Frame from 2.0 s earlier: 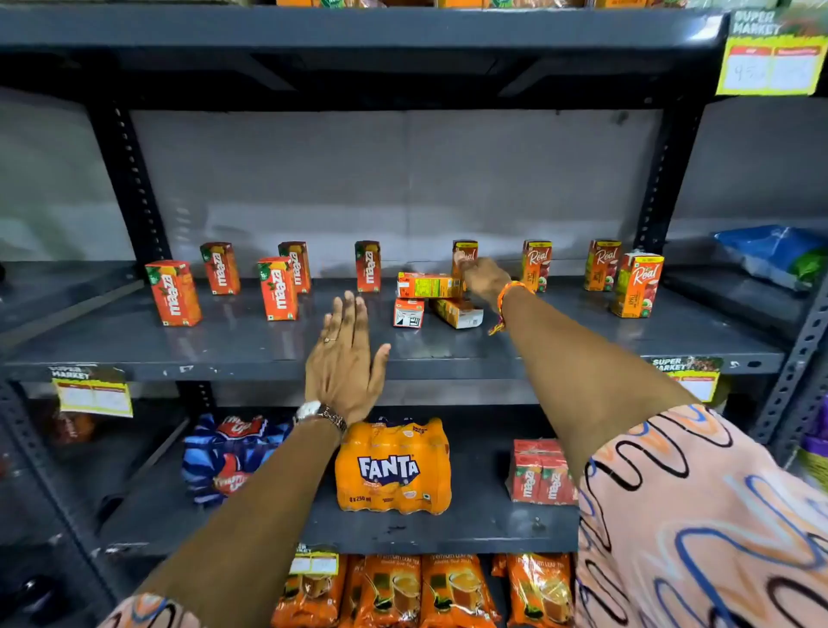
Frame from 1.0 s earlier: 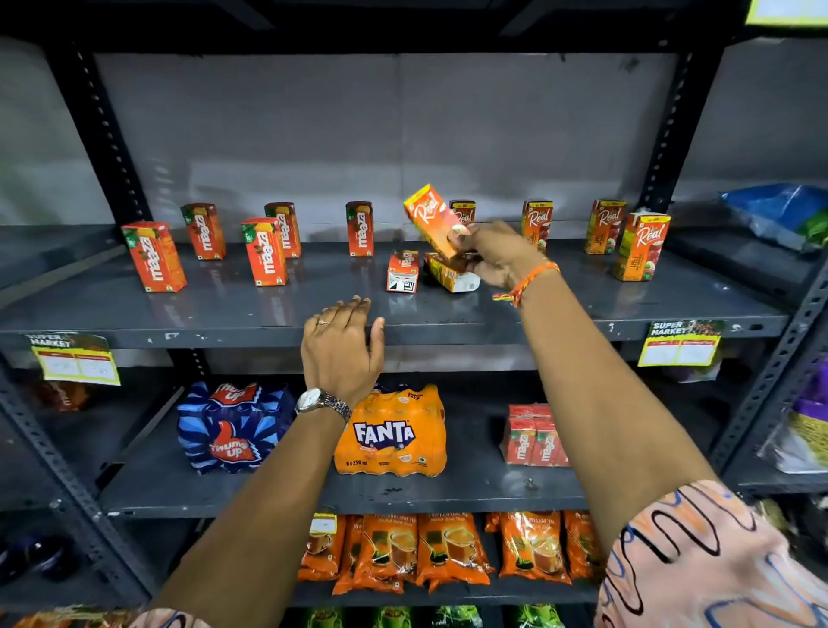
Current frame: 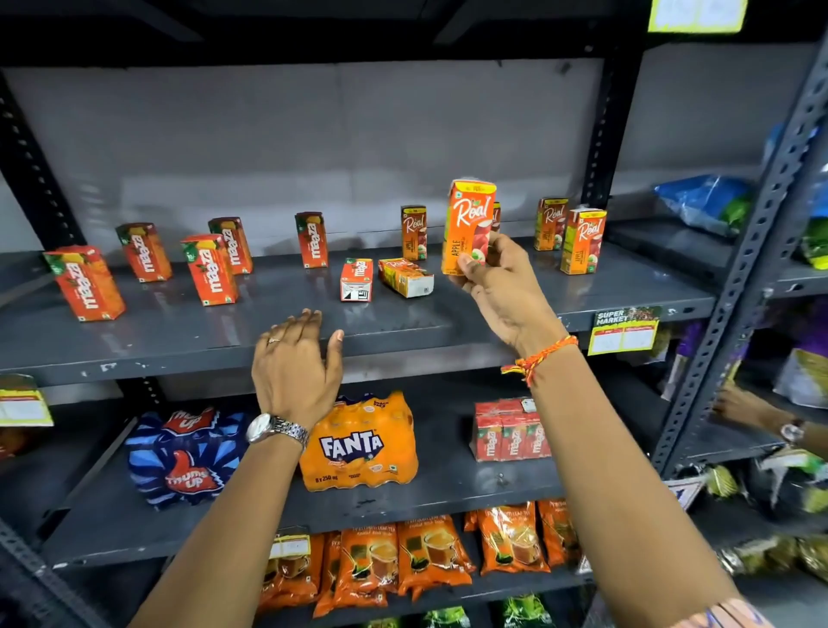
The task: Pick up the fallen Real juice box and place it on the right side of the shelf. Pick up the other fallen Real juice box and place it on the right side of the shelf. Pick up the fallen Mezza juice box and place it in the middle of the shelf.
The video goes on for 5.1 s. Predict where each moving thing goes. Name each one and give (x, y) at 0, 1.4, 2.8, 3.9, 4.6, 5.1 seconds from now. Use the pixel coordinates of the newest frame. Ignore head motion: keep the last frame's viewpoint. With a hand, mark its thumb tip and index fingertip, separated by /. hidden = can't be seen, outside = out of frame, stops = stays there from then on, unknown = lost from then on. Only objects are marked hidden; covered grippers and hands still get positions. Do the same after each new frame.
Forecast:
orange Real juice box: (468, 228) (503, 245) stops
orange Real juice box: (406, 277) (406, 277) (409, 221) (424, 255) stops
left hand: (336, 333)/(313, 324) (333, 335)/(312, 322) (335, 339)/(314, 322) (336, 338)/(314, 322) (336, 338)/(313, 320) (216, 338)/(213, 331)
right hand: (459, 261)/(467, 239) (437, 252)/(454, 280) (416, 246)/(420, 229) (419, 271)/(433, 274) (425, 270)/(447, 261) (347, 270)/(370, 281)

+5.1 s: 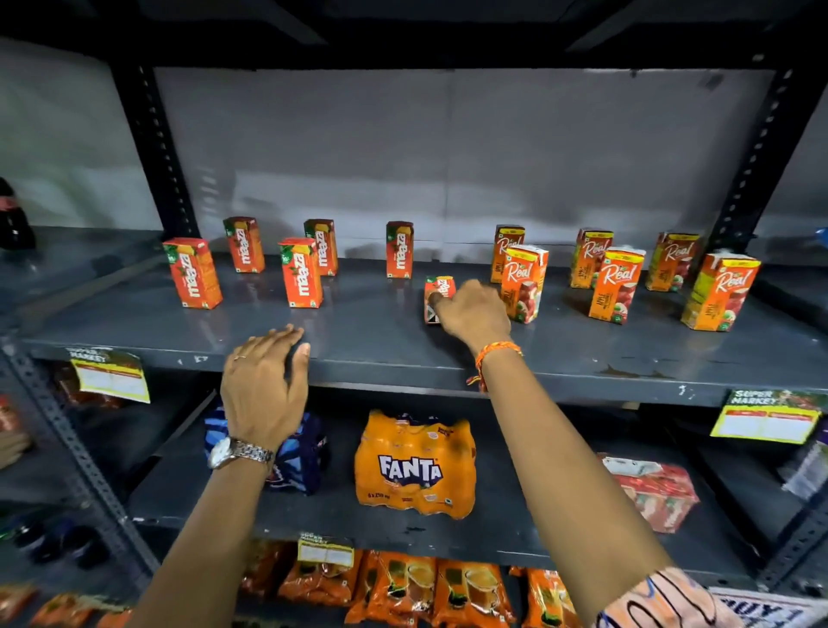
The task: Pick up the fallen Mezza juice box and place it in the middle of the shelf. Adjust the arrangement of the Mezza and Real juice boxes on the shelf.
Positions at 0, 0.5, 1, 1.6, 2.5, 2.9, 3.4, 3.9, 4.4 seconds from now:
red Maaza juice box: (439, 298) (404, 302) (383, 252) (379, 246) (383, 275) (385, 276) (388, 276) stops
left hand: (300, 348)/(298, 337) (304, 368)/(295, 339) (303, 371)/(295, 339) (303, 373)/(292, 338) (292, 351)/(295, 340) (301, 306)/(291, 286) (295, 304)/(293, 287) (293, 304)/(290, 284) (316, 311)/(294, 320)
right hand: (436, 292)/(457, 305) (429, 303)/(424, 310) (406, 290)/(416, 265) (386, 286)/(392, 272) (378, 302)/(403, 299) (381, 306)/(400, 294) (386, 305)/(404, 294) (391, 303)/(407, 294) (497, 287)/(495, 276)

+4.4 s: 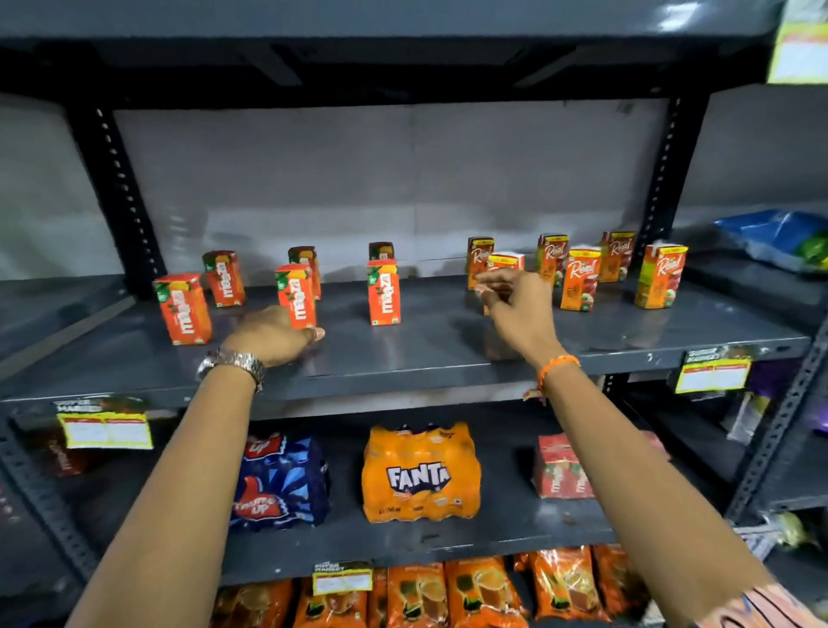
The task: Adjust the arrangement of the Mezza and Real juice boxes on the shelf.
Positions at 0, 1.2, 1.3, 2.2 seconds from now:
left hand: (322, 331)/(299, 343) (510, 313)/(489, 305) (508, 314)/(488, 305) (520, 321)/(475, 303)
right hand: (484, 290)/(480, 282) (589, 299)/(583, 294) (590, 298)/(584, 294) (609, 295)/(609, 288)

